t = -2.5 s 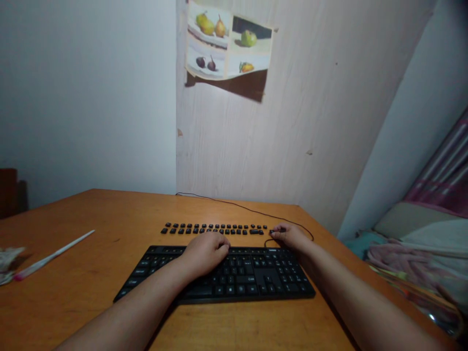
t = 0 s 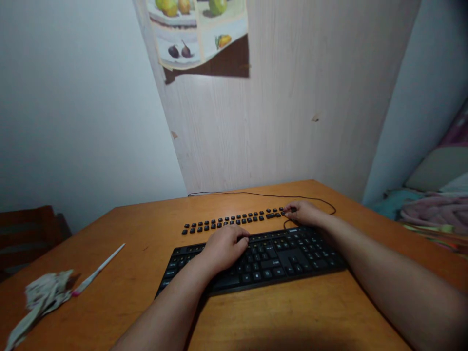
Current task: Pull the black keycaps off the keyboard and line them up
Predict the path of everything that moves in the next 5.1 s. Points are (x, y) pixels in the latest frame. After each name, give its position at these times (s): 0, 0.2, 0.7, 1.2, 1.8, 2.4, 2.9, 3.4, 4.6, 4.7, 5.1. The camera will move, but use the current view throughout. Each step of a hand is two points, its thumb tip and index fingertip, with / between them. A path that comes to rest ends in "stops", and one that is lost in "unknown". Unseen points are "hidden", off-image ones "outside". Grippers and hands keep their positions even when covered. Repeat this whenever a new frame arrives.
wire keycap puller with black handle: (292, 209) (293, 209) (298, 205) (303, 206) (308, 206) (315, 199) (314, 183) (297, 200) (295, 218) (294, 218) (290, 222)
right hand: (286, 216)/(285, 214) (286, 217)/(285, 214) (290, 214)/(290, 213) (293, 215)/(299, 216) (297, 216)/(302, 218) (302, 203)/(308, 208) (299, 185)/(305, 188) (292, 196)/(291, 205) (284, 221)/(291, 227) (283, 222)/(292, 228) (282, 226)/(289, 232)

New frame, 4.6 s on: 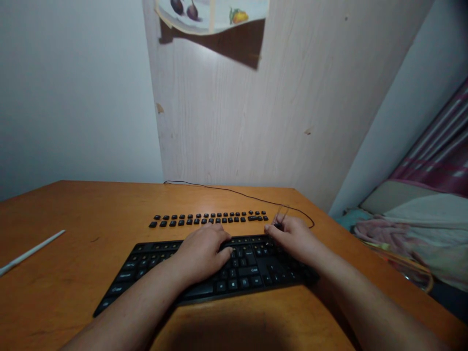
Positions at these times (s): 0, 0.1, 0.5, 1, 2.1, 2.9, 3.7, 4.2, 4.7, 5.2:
wire keycap puller with black handle: (279, 225) (278, 225) (274, 228) (277, 226) (276, 226) (278, 226) (295, 212) (283, 220) (269, 234) (245, 239)
black keycap: hidden hidden hidden hidden hidden hidden (276, 231) (260, 234) (247, 240) (249, 222)
left hand: (232, 249)/(232, 244) (232, 249)/(232, 244) (232, 250)/(233, 243) (232, 250)/(232, 245) (232, 250)/(232, 244) (232, 250)/(232, 245) (232, 251)/(232, 245) (237, 246)/(238, 233) (246, 247)/(246, 245) (240, 240)/(239, 235)
right hand: (268, 227)/(274, 234) (267, 227)/(275, 235) (265, 232)/(271, 238) (267, 231)/(271, 237) (267, 229)/(271, 238) (269, 231)/(273, 235) (282, 218)/(286, 220) (268, 218)/(274, 224) (255, 233)/(258, 242) (259, 234)/(248, 227)

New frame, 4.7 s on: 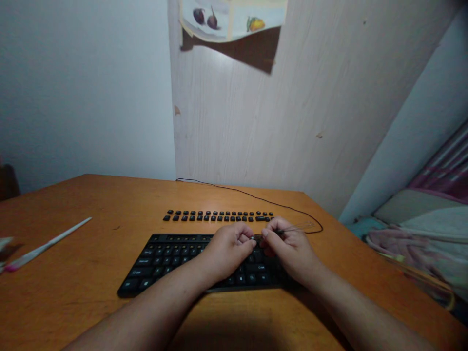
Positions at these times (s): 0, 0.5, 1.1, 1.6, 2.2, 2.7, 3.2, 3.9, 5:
wire keycap puller with black handle: (278, 233) (255, 236) (265, 243) (305, 213) (297, 212) (291, 216) (290, 218) (291, 218) (296, 216)
black keycap: (257, 237) (258, 219) (276, 211) (287, 207) (285, 211) (281, 217) stops
left hand: (255, 244)/(255, 242) (250, 237)/(249, 232) (251, 242)/(249, 234) (241, 226)/(242, 227) (237, 237)/(238, 239) stops
right hand: (265, 231)/(267, 240) (269, 232)/(258, 225) (257, 247)/(252, 239) (288, 215)/(288, 209) (284, 216)/(284, 215) (281, 221)/(281, 220) (281, 223)/(280, 222) (281, 223)/(279, 221) (285, 218)/(285, 217)

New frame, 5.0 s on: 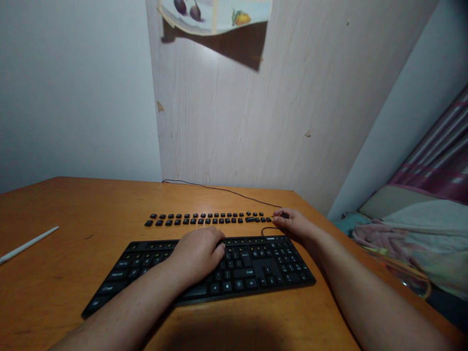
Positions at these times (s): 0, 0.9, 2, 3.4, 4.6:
wire keycap puller with black handle: (285, 215) (292, 206) (295, 207) (296, 206) (292, 207)
left hand: (224, 246)/(224, 246) (226, 246)/(225, 246) (226, 246)/(224, 246) (241, 284)/(229, 244) (236, 311)/(232, 243)
right hand: (275, 219)/(275, 217) (284, 206)/(286, 208) (281, 203)/(289, 216) (280, 205)/(288, 215) (277, 207)/(285, 215)

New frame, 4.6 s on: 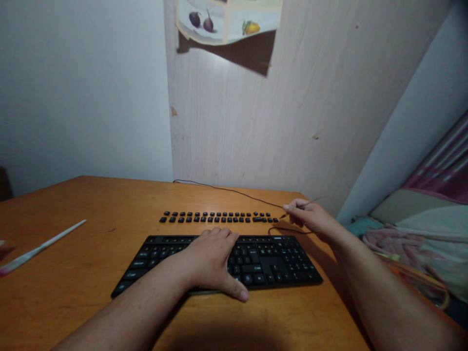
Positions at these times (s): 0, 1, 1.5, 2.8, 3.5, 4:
wire keycap puller with black handle: (299, 208) (301, 193) (274, 200) (149, 238) (166, 230) (158, 235)
left hand: (245, 302)/(241, 241) (189, 194)/(194, 204) (148, 208)/(158, 220) (152, 213)/(163, 222) stops
right hand: (284, 207)/(292, 216) (286, 189)/(290, 193) (261, 196)/(263, 203) (129, 240)/(127, 241) (149, 231)/(163, 232) (145, 241)/(150, 241)

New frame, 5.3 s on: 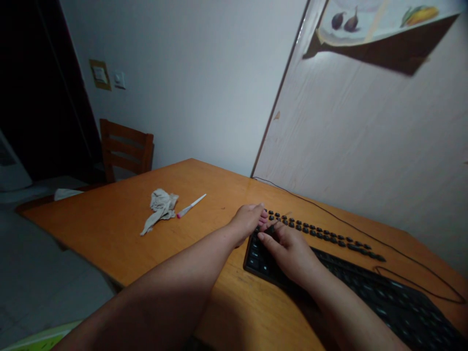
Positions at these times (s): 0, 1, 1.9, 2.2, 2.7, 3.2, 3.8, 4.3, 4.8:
wire keycap puller with black handle: (271, 230) (277, 225) (283, 223) (281, 226) (289, 221) (270, 237) (275, 235) (296, 220) (298, 221)
black keycap: hidden hidden hidden hidden hidden (260, 233) (261, 232) (276, 220) (279, 223)
left hand: (264, 204)/(268, 217) (265, 206)/(269, 218) (265, 219)/(267, 220) (265, 219)/(266, 221) (264, 220)/(268, 222) (262, 225)/(268, 223) (264, 225)/(268, 224) (276, 219)/(279, 217) (278, 229)/(282, 224)
right hand: (261, 235)/(258, 232) (265, 226)/(265, 231) (272, 221)/(270, 227) (268, 225)/(267, 228) (281, 222)/(275, 226) (263, 244)/(263, 246) (264, 238)/(265, 242) (282, 220)/(285, 229) (284, 220)/(290, 231)

